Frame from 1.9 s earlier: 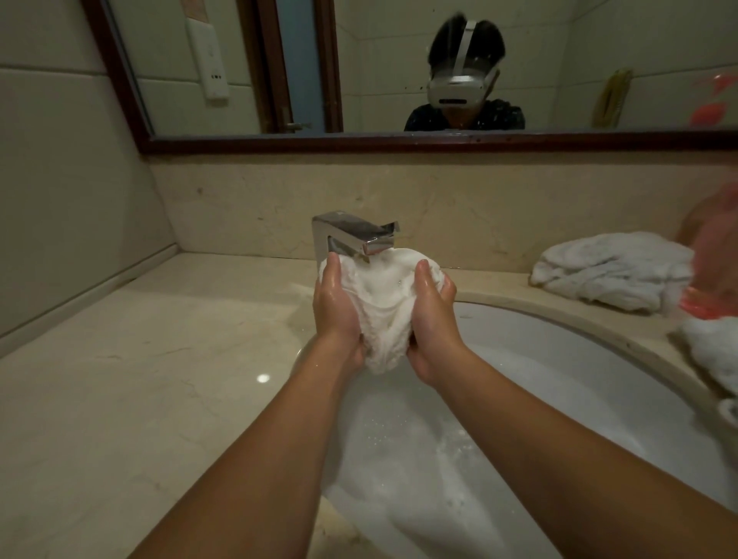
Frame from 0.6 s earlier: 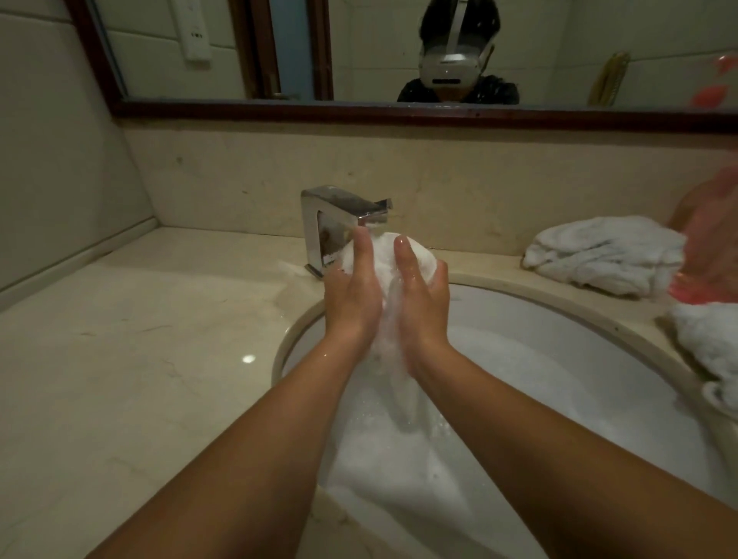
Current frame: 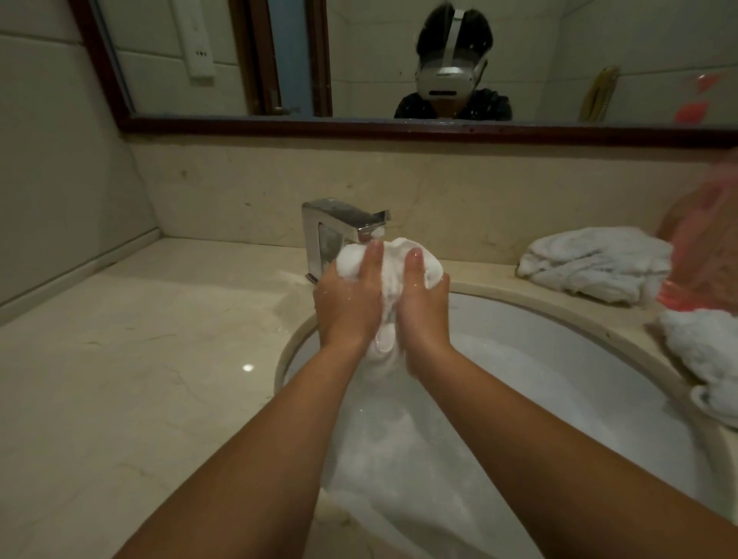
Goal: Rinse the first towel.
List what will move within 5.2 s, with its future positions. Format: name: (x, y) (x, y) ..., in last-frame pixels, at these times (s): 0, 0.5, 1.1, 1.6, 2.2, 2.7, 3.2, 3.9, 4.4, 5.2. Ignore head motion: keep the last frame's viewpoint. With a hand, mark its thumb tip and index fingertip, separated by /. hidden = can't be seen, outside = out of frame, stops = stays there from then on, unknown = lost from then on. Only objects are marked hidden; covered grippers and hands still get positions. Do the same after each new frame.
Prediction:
wet white towel: (391, 277) (391, 295) (396, 275) (396, 281) (386, 287) (382, 297) (384, 296) (375, 295) (385, 297) (367, 291)
left hand: (375, 238)/(372, 257) (355, 252)/(363, 265) (339, 238)/(373, 267) (355, 243)/(357, 261) (332, 241)/(354, 260) (351, 248)/(361, 265) (362, 265)/(370, 262) (343, 263)/(357, 262) (374, 240)/(379, 263) (312, 246)/(351, 275)
right hand: (417, 244)/(413, 268) (405, 253)/(388, 281) (417, 246)/(397, 254) (406, 234)/(380, 262) (412, 259)/(368, 269) (404, 248)/(365, 278) (415, 242)/(383, 264) (394, 245)/(390, 256) (388, 243)/(401, 275) (376, 249)/(401, 258)

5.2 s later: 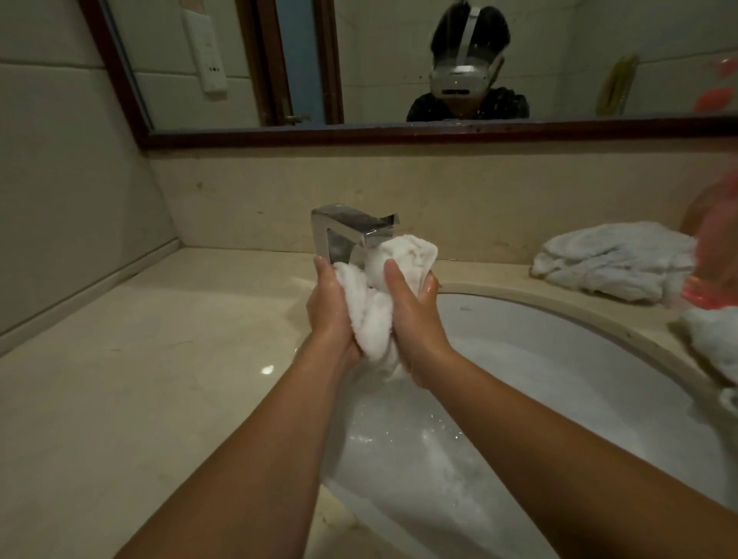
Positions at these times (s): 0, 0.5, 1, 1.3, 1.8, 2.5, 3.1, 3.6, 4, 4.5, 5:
wet white towel: (376, 295) (388, 291) (387, 291) (386, 293) (387, 300) (373, 303) (398, 294) (402, 280) (392, 283) (398, 286) (392, 297)
left hand: (321, 252)/(361, 280) (344, 260)/(373, 267) (337, 249)/(369, 264) (340, 246)/(371, 265) (350, 242)/(377, 266) (328, 250)/(365, 272) (342, 243)/(372, 262) (342, 257)/(383, 280) (349, 243)/(372, 266) (358, 244)/(377, 252) (381, 253)/(386, 265)
right hand: (383, 254)/(410, 261) (419, 254)/(422, 266) (416, 257)/(422, 263) (415, 259)/(422, 267) (409, 248)/(414, 262) (390, 258)/(404, 262) (406, 256)/(420, 276) (413, 248)/(438, 266) (396, 266)/(441, 274) (420, 237)/(399, 259) (405, 241)/(390, 264)

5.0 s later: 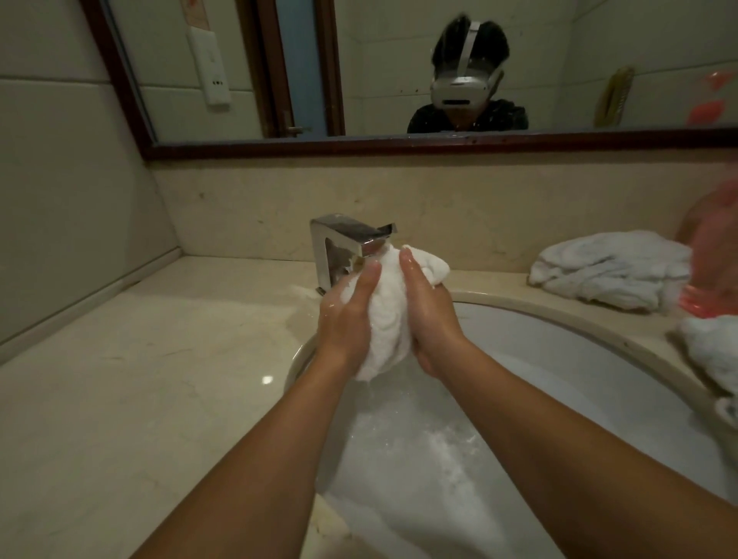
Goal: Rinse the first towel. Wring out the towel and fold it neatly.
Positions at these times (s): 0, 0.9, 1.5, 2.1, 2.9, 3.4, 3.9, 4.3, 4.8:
wet white towel: (390, 305) (383, 317) (374, 306) (380, 320) (431, 296) outside outside outside outside
chrome faucet lever: (386, 229) (386, 229) (386, 229) (382, 225) (369, 230) stops
left hand: (378, 262)/(384, 274) (363, 260)/(379, 292) (330, 245)/(357, 287) (317, 266)/(356, 310) (335, 238)/(376, 270) outside outside outside outside
right hand: (402, 250)/(387, 273) (407, 267)/(396, 282) (411, 246)/(394, 252) (414, 190)/(399, 223) (457, 244)/(452, 275) outside outside outside outside

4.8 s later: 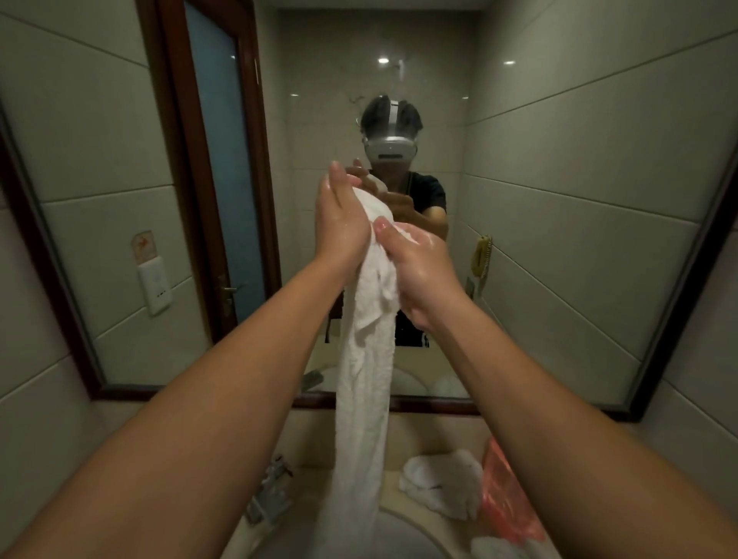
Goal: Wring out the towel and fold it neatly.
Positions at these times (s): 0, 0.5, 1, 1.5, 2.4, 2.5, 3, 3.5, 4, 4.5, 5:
wet white towel: (368, 340) (383, 363) (383, 391) (367, 413) (362, 394) (368, 388) (380, 387) (328, 394) (340, 432) (373, 436) (400, 466)
left hand: (329, 163)/(357, 184) (362, 243)/(394, 276) (335, 278)/(392, 318) (319, 323)/(373, 352) (328, 313)/(332, 337) (361, 332)/(336, 320) (351, 306)/(349, 325) (299, 345)/(303, 362) (318, 365)/(303, 361) (401, 385)/(381, 385) (385, 410)/(388, 398)
right hand: (378, 224)/(369, 231) (403, 232)/(389, 239) (405, 309)/(369, 322) (393, 332)/(366, 348) (371, 317)/(385, 329) (377, 306)/(393, 325) (414, 435)/(403, 462) (385, 409)/(350, 419) (362, 389)/(374, 379) (429, 349)/(406, 343) (409, 466)/(359, 496)

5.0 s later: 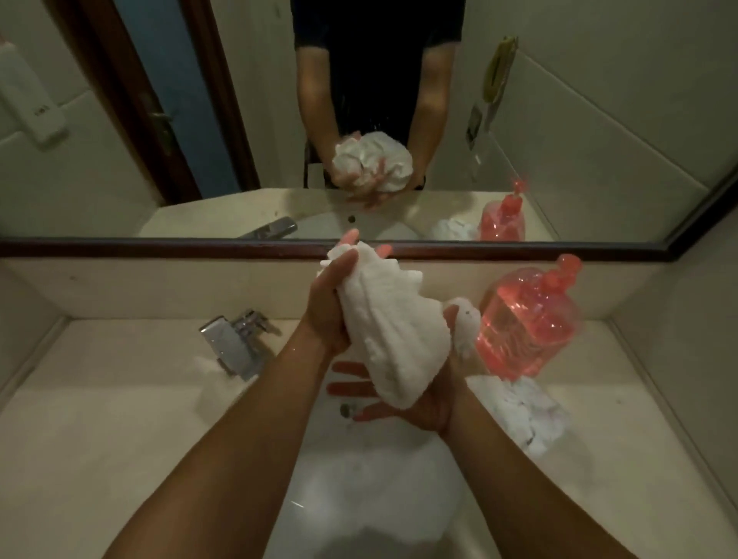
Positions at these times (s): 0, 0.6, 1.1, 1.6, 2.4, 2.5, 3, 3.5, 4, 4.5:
wet white towel: (392, 323) (382, 369) (373, 363) (383, 348) (413, 393) (416, 392) (418, 364) (423, 385) (423, 385) (398, 368)
left hand: (372, 257)/(376, 244) (387, 320)/(385, 318) (360, 322)/(352, 330) (330, 307)/(354, 305) (410, 352)/(398, 358) (407, 349)/(396, 358) (384, 314)/(403, 300) (403, 300)/(421, 336) (429, 339)/(423, 344) (387, 312)/(388, 328)
right hand: (403, 323)/(342, 353) (360, 403)/(363, 363) (357, 411)/(378, 347) (389, 379)/(373, 367) (400, 447)/(407, 407) (406, 445)/(411, 403) (433, 408)/(393, 404) (473, 383)/(410, 390) (399, 416)/(416, 407) (376, 434)/(402, 335)

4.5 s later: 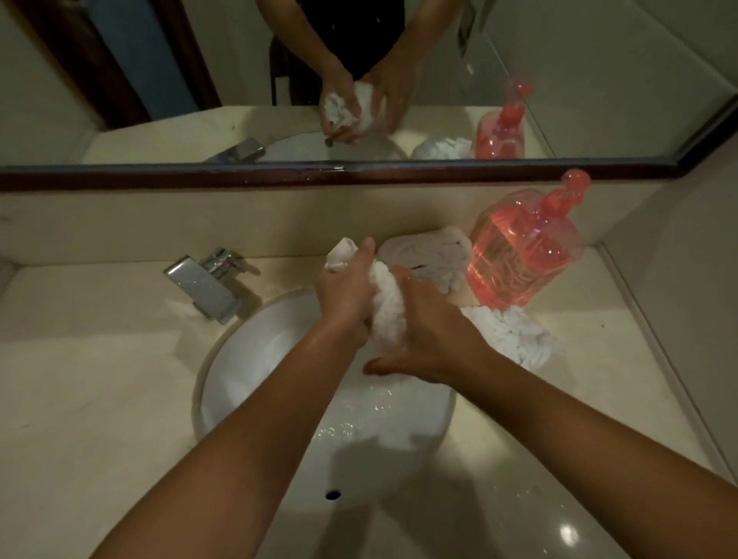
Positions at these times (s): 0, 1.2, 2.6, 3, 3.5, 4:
wet white towel: (384, 302) (424, 343) (415, 318) (406, 341) (394, 344) (397, 342)
left hand: (371, 241)/(372, 260) (422, 278)/(405, 273) (389, 237)/(401, 230) (395, 244)/(405, 245) (392, 280)/(395, 284) (399, 281)/(398, 278)
right hand: (363, 370)/(388, 267) (401, 365)/(398, 370) (428, 341)/(378, 335) (432, 357)/(377, 343) (359, 369)/(376, 338) (369, 363)/(381, 332)

